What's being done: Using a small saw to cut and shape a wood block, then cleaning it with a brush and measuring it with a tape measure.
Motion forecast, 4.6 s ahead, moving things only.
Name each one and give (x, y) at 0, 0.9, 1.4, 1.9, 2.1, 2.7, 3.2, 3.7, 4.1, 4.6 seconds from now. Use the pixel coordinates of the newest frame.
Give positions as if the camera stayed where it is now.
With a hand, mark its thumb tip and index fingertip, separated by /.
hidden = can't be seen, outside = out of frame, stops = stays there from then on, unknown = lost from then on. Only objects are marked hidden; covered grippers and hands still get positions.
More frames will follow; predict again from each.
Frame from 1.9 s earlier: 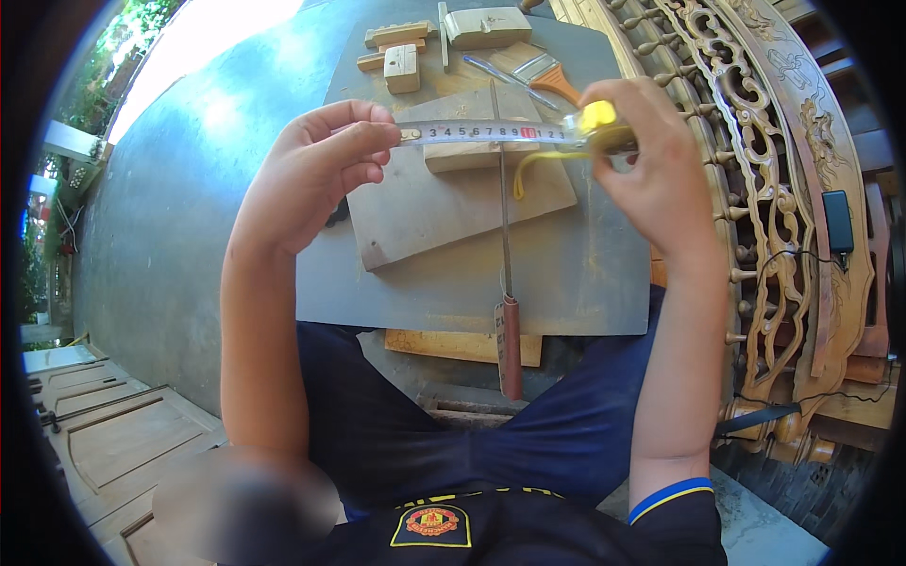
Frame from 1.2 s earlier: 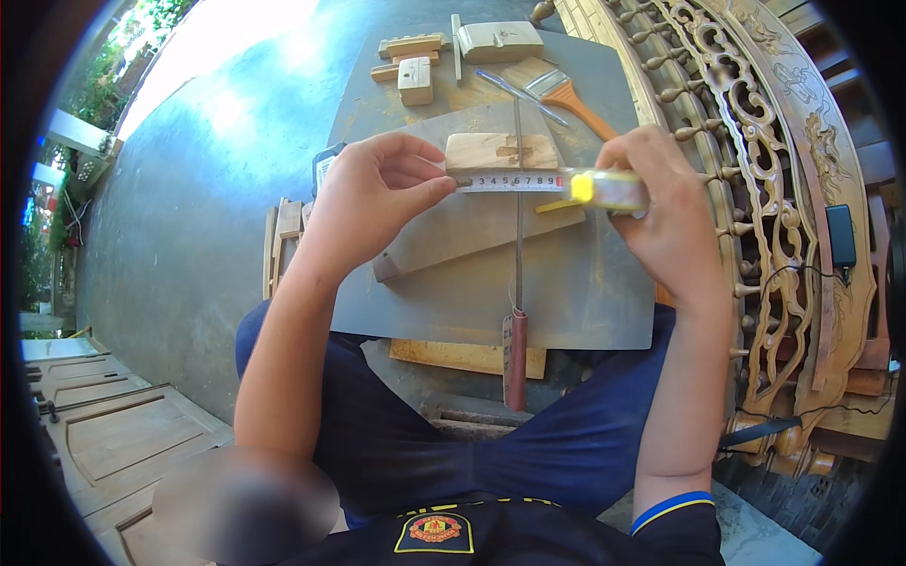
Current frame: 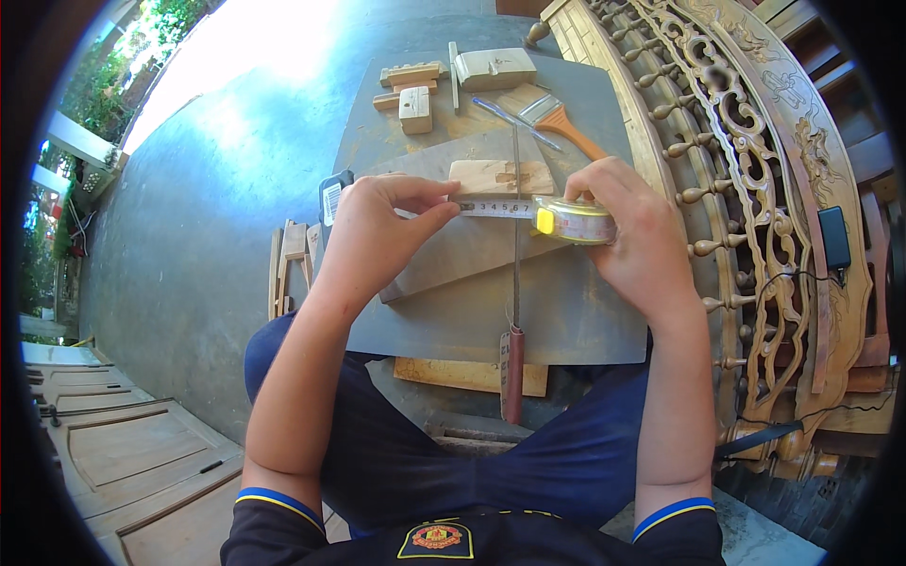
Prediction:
yellow tape measure: (573, 222) (570, 219) (576, 223) (590, 264) (577, 276) (606, 256) (600, 258) (601, 248) (604, 230) (585, 222)
left hand: (450, 210)/(449, 188) (452, 207)/(452, 186) (482, 212)/(490, 189) (534, 275)/(528, 247) (527, 276)/(513, 255) (511, 242)/(497, 235) (510, 241)/(504, 234) (515, 242)/(510, 230) (481, 212)/(481, 183) (475, 207)/(473, 151)
right hand: (590, 225)/(580, 194) (593, 231)/(579, 195) (600, 235)/(598, 198) (572, 269)/(600, 229) (550, 303)/(568, 235) (587, 290)/(588, 229) (574, 283)/(589, 237) (573, 268)/(583, 223) (574, 245)/(587, 208) (561, 239)/(573, 198)

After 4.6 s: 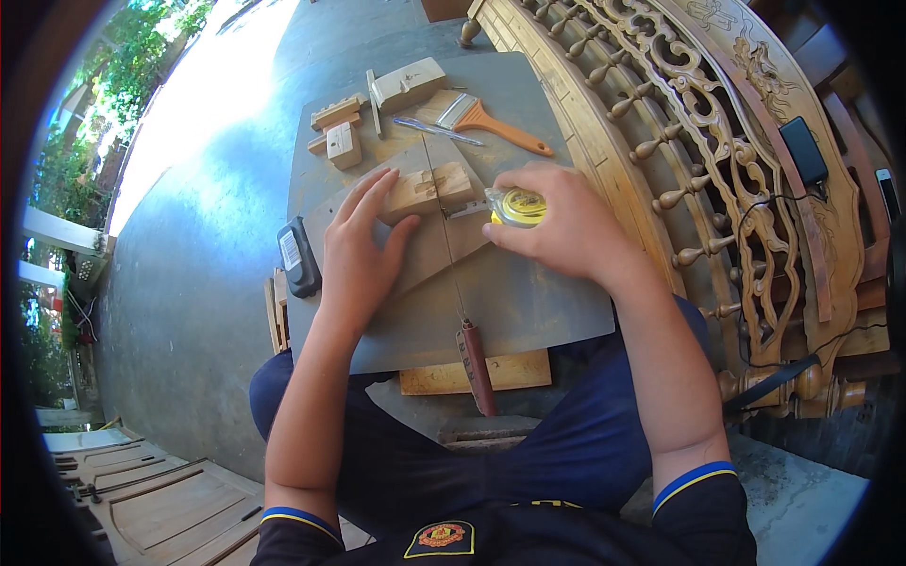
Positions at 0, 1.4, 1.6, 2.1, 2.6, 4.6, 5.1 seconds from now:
yellow tape measure: (518, 208) (509, 203) (509, 203) (508, 194) stops

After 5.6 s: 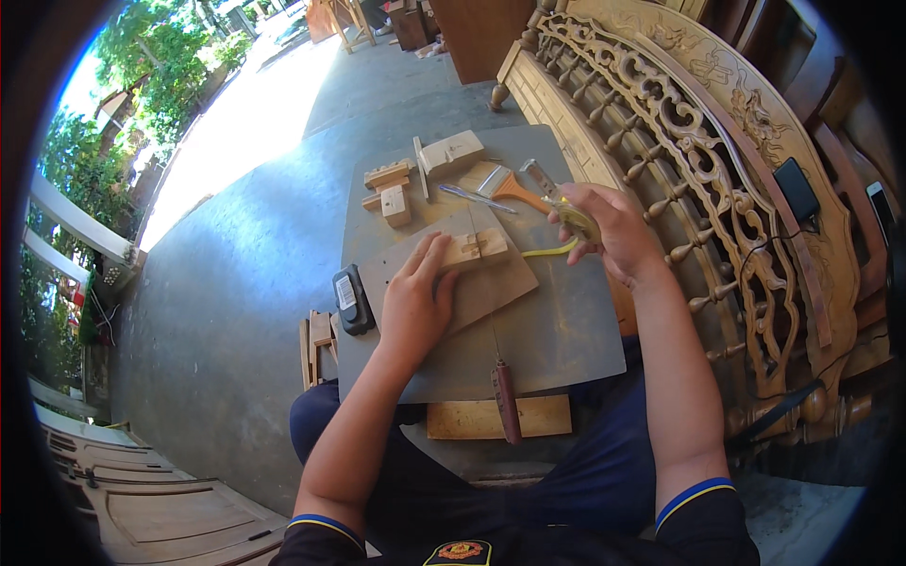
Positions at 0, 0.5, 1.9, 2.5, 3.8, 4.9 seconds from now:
yellow tape measure: (575, 219) (570, 204) (489, 228) stops
small saw with red-brown handle: (493, 328) (493, 328) (482, 275) (484, 276) (496, 299) (461, 286)
small light wood block with joint cut: (469, 249) (470, 247) (436, 231) (440, 231) (448, 259) (438, 263)
left hand: (451, 274)/(446, 236) (452, 272)/(447, 234) (434, 246)/(416, 234) (437, 253)/(418, 241) (449, 286)/(428, 284) (441, 290)/(420, 284)
right hand: (565, 188)/(552, 203) (564, 176)/(552, 189) (550, 318)/(546, 300) (544, 300)/(540, 290) (565, 324)/(558, 316) (524, 302)/(521, 295)

